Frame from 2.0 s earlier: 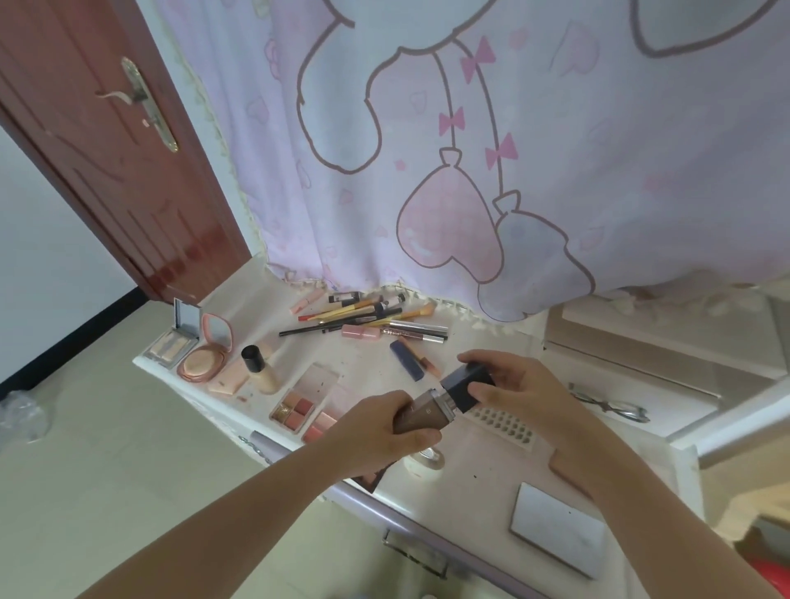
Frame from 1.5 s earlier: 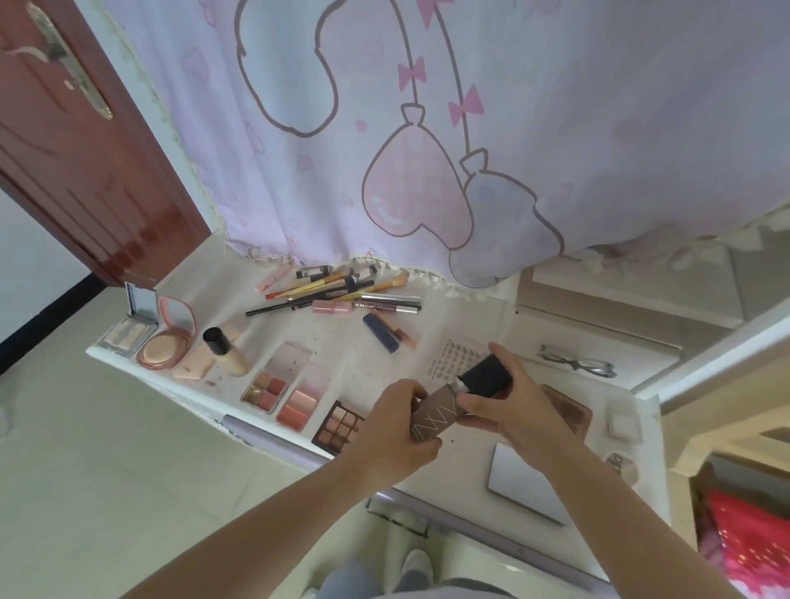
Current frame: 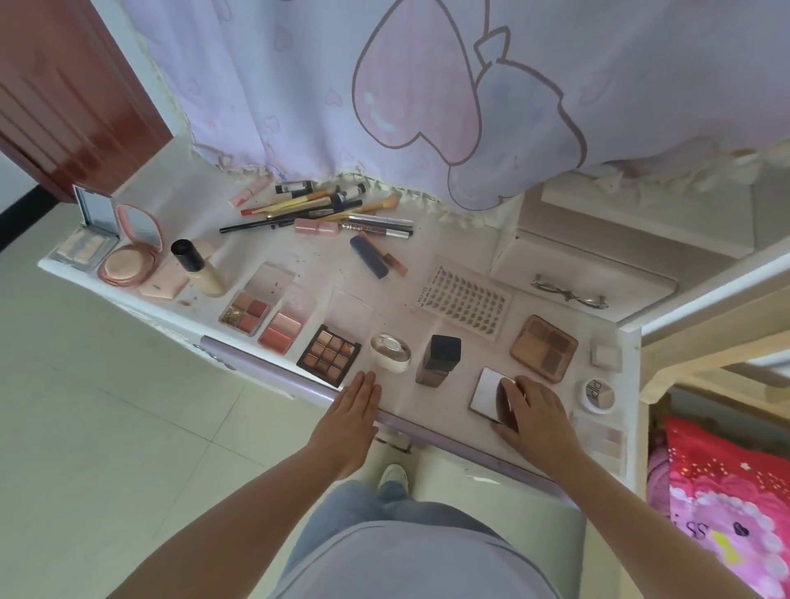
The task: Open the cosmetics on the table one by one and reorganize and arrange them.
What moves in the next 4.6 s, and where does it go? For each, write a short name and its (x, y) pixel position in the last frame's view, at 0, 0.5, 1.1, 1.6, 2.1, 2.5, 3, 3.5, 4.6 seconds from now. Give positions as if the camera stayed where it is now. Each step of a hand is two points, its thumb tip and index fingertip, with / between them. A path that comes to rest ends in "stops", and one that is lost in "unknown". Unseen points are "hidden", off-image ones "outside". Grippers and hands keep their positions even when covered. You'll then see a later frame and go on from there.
silver mirrored powder compact: (499, 399) (483, 476) (610, 494) (677, 432) (633, 434) (549, 436) (537, 420) (560, 417) (560, 417)
white pastel eyeshadow palette with clear lid: (600, 445) (600, 445) (600, 445) (600, 445) (600, 445) (600, 445) (600, 445) (600, 442) (620, 440)
left hand: (376, 425)/(374, 378) (457, 493)/(459, 418) (537, 490)/(525, 384) (582, 444)/(549, 358) (543, 440)/(508, 365) (473, 444)/(462, 411) (459, 425)/(449, 423) (461, 425)/(438, 419) (650, 480)/(578, 404)
right hand: (502, 470)/(511, 411) (469, 506)/(468, 422) (561, 514)/(539, 423) (649, 457)/(571, 390) (571, 399)/(555, 397) (506, 387)/(544, 403) (496, 363)/(533, 384) (605, 458)/(606, 446) (666, 483)/(626, 435)

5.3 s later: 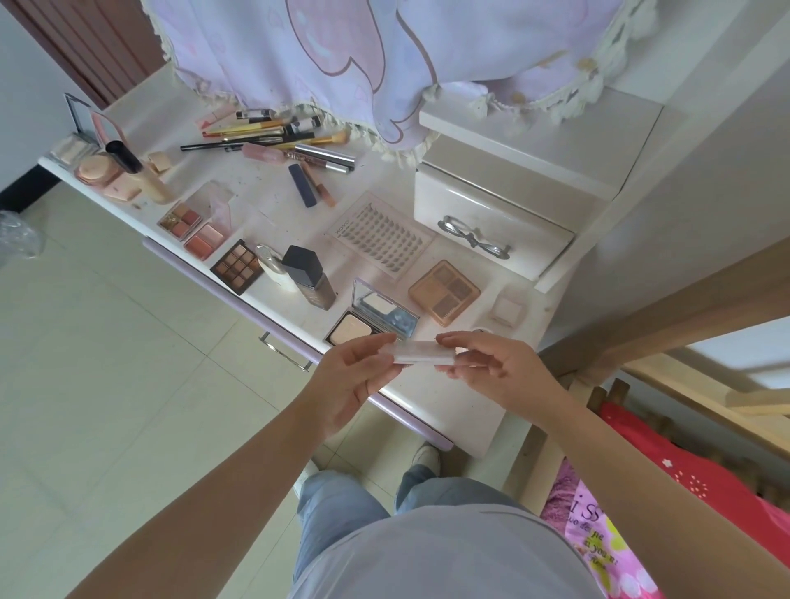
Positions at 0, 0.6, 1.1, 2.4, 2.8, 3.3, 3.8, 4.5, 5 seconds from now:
white pastel eyeshadow palette with clear lid: (422, 353) (420, 356) (418, 356) (419, 394) (425, 393) (425, 393) (435, 393) (442, 397) (443, 404)
round three-shade concealer pot: (479, 343) (479, 343) (479, 343) (479, 343) (479, 343) (479, 346) (511, 355) (500, 365) (451, 355)
round white concealer lid with black lettering: (481, 340) (481, 340) (481, 340) (481, 340) (481, 340) (479, 344) (514, 353) (504, 362) (457, 353)
left hand: (400, 361)/(405, 345) (389, 363)/(410, 357) (404, 380)/(409, 344) (392, 409)/(396, 382) (402, 402)/(390, 393) (417, 410)/(390, 381) (415, 395)/(408, 363) (410, 396)/(410, 368) (455, 350)/(440, 324)
right hand: (453, 367)/(436, 342) (448, 353)/(438, 346) (437, 374)/(439, 376) (460, 346)/(452, 375) (475, 345)/(473, 379) (475, 363)/(469, 319) (505, 370)/(505, 328) (494, 381)/(487, 350) (460, 319)/(435, 362)

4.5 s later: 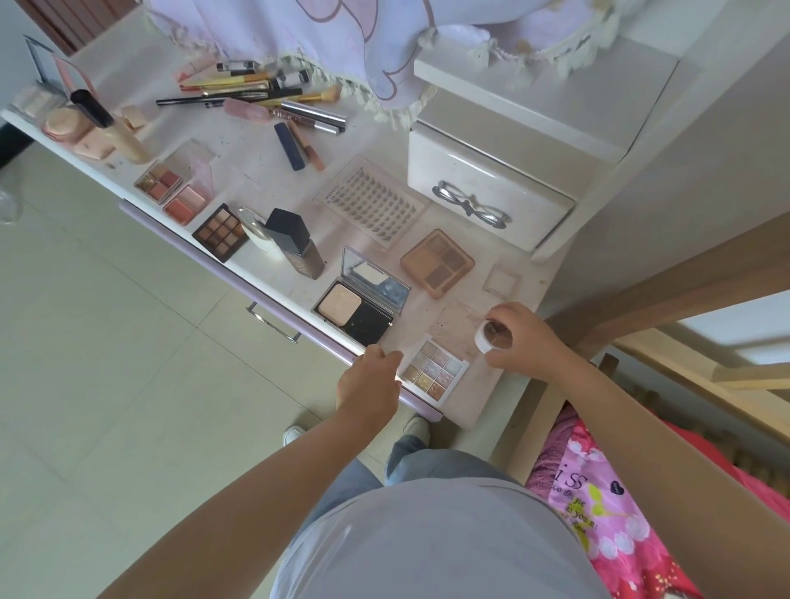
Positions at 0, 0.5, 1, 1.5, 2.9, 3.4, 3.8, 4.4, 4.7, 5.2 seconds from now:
round three-shade concealer pot: (492, 337) (442, 325) (436, 350) (440, 344) (447, 286) (470, 250) (482, 236) stops
round white concealer lid with black lettering: (496, 335) (448, 324) (441, 350) (445, 343) (504, 272) (501, 269) (508, 262) stops
small clear square highlighter compact: (501, 282) (501, 282) (501, 282) (501, 282) hidden hidden hidden (497, 297) (496, 291) (501, 299)
left hand: (400, 367)/(400, 340) (446, 320)/(432, 294) (435, 332)/(418, 348) (446, 327)/(420, 341) (443, 261)/(462, 278) (467, 233)/(471, 245) (470, 247)/(484, 245) (449, 247)/(454, 252) (483, 277)/(480, 259) (483, 318)/(514, 288)
right hand: (486, 353)/(479, 322) (452, 288)/(425, 333) (444, 324)/(416, 356) (445, 319)/(420, 349) (492, 283)/(505, 260) (485, 287)/(500, 258) (489, 279)/(503, 261) (483, 317)/(505, 295) (495, 300)/(503, 283) (501, 312)/(500, 286)

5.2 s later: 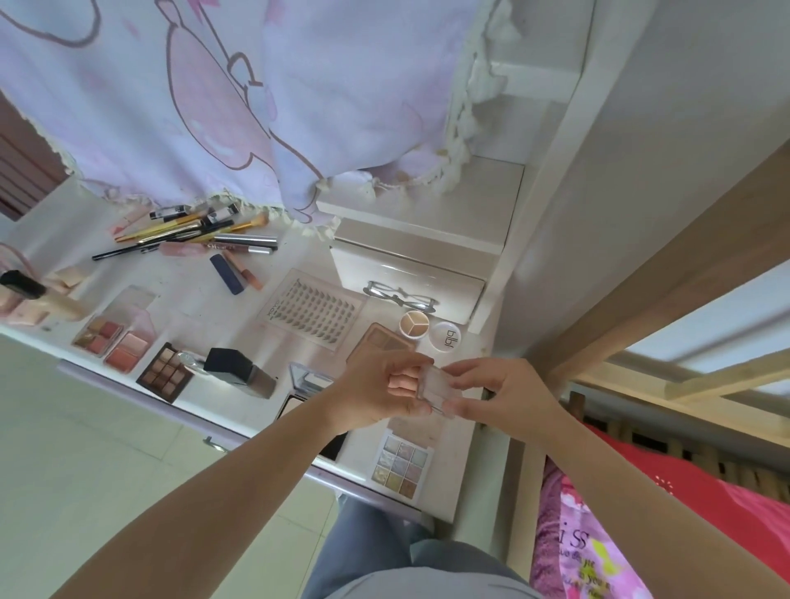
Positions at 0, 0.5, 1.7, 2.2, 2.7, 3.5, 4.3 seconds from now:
small clear square highlighter compact: (437, 389) (440, 394) (429, 366) stops
brown four-pan contour palette: (378, 346) (378, 346) (378, 346) (365, 350) (358, 346) (113, 255) (173, 216)
left hand: (424, 412)/(445, 377) (422, 409)/(424, 386) (390, 365)/(401, 356) (317, 369)/(321, 338) (332, 357)/(338, 327) (205, 314)/(303, 204) (254, 291)/(221, 175)
right hand: (439, 403)/(433, 377) (476, 366)/(468, 379) (460, 373)/(462, 384) (371, 373)/(394, 342) (361, 374)/(395, 342) (231, 343)/(279, 266) (319, 249)/(288, 219)

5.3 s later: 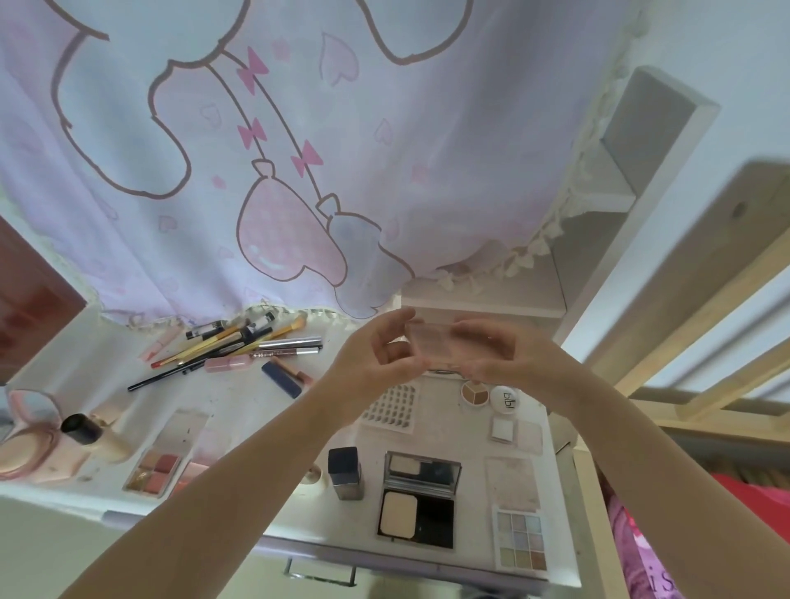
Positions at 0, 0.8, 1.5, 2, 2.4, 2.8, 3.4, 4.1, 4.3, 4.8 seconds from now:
brown four-pan contour palette: (454, 345) (453, 388) (454, 422) (452, 441) stops
clear false eyelash box: (391, 405) (391, 405) (391, 405) (391, 405) (388, 393) (355, 393) (319, 319) (348, 293) (370, 283) (395, 210)
left hand: (422, 368)/(423, 315) (428, 433)/(447, 358) (445, 433)/(442, 399) (443, 423)/(435, 421) (367, 383)/(364, 373) (316, 397)/(314, 387) (311, 327)/(307, 285) (332, 269)/(343, 212) (333, 260)/(362, 256) (335, 179)/(350, 185)
right hand: (446, 368)/(442, 324) (482, 327)/(466, 363) (485, 401)/(475, 409) (484, 415)/(479, 427) (414, 398)/(414, 399) (366, 434)/(362, 364) (328, 360)/(317, 312) (337, 338)/(341, 260) (350, 322)/(379, 250) (451, 175)/(450, 144)

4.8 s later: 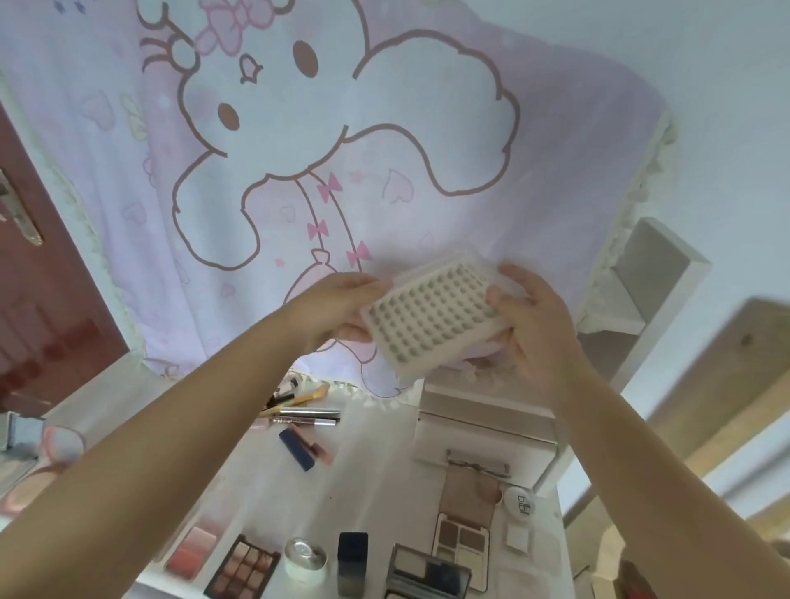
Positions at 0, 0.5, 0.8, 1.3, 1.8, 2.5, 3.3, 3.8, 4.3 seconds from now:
clear false eyelash box: (437, 315) (417, 303) (411, 304) (397, 327) (402, 358) (356, 424) (336, 477) (307, 448) (192, 418)
left hand: (389, 283)/(401, 289) (381, 297)/(390, 269) (390, 300)/(409, 279) (381, 314)/(383, 265) (385, 338)/(390, 290) (320, 429)/(331, 392) (299, 509)/(317, 462) (273, 423)/(287, 422) (135, 397)/(154, 389)
right hand: (485, 290)/(486, 265) (425, 352)/(448, 282) (416, 357)/(427, 274) (388, 374)/(386, 305) (403, 398)/(391, 327) (427, 389)/(422, 386) (404, 433)/(392, 438) (377, 405)/(367, 413) (270, 368)/(258, 371)

